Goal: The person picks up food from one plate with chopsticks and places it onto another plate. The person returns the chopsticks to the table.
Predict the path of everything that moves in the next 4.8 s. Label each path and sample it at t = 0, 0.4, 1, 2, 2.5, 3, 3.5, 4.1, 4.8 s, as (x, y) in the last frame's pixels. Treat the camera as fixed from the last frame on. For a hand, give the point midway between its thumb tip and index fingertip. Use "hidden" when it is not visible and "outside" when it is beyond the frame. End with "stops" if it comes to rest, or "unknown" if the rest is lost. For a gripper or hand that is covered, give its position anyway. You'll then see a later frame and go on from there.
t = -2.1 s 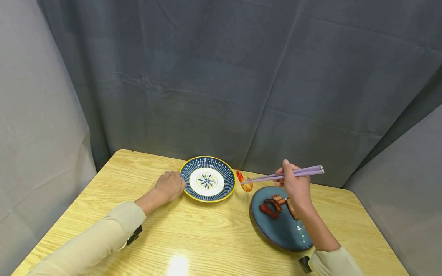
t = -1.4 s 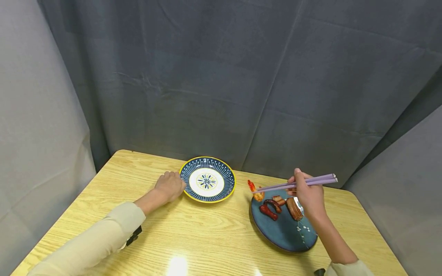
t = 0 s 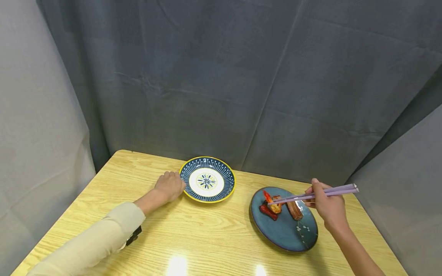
orange shrimp with red tail: (272, 203) (278, 209) (282, 215) (287, 223) stops
pair of lavender chopsticks: (314, 195) (321, 200) (325, 206) (328, 212) stops
right hand: (314, 185) (320, 189) (323, 194) (326, 200) (325, 201) (327, 203) (325, 202) (324, 202) (325, 199)

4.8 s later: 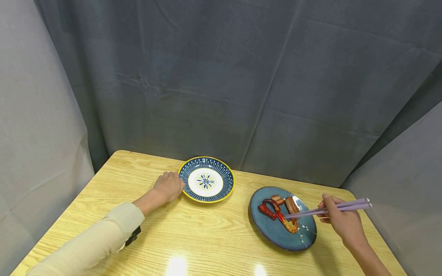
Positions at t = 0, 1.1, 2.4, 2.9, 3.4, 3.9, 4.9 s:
pair of lavender chopsticks: (327, 210) (307, 207) (272, 221) (263, 238) (250, 245) (241, 243) (237, 244)
right hand: (324, 198) (306, 197) (270, 217) (259, 236) (249, 253) (248, 257) (246, 262)

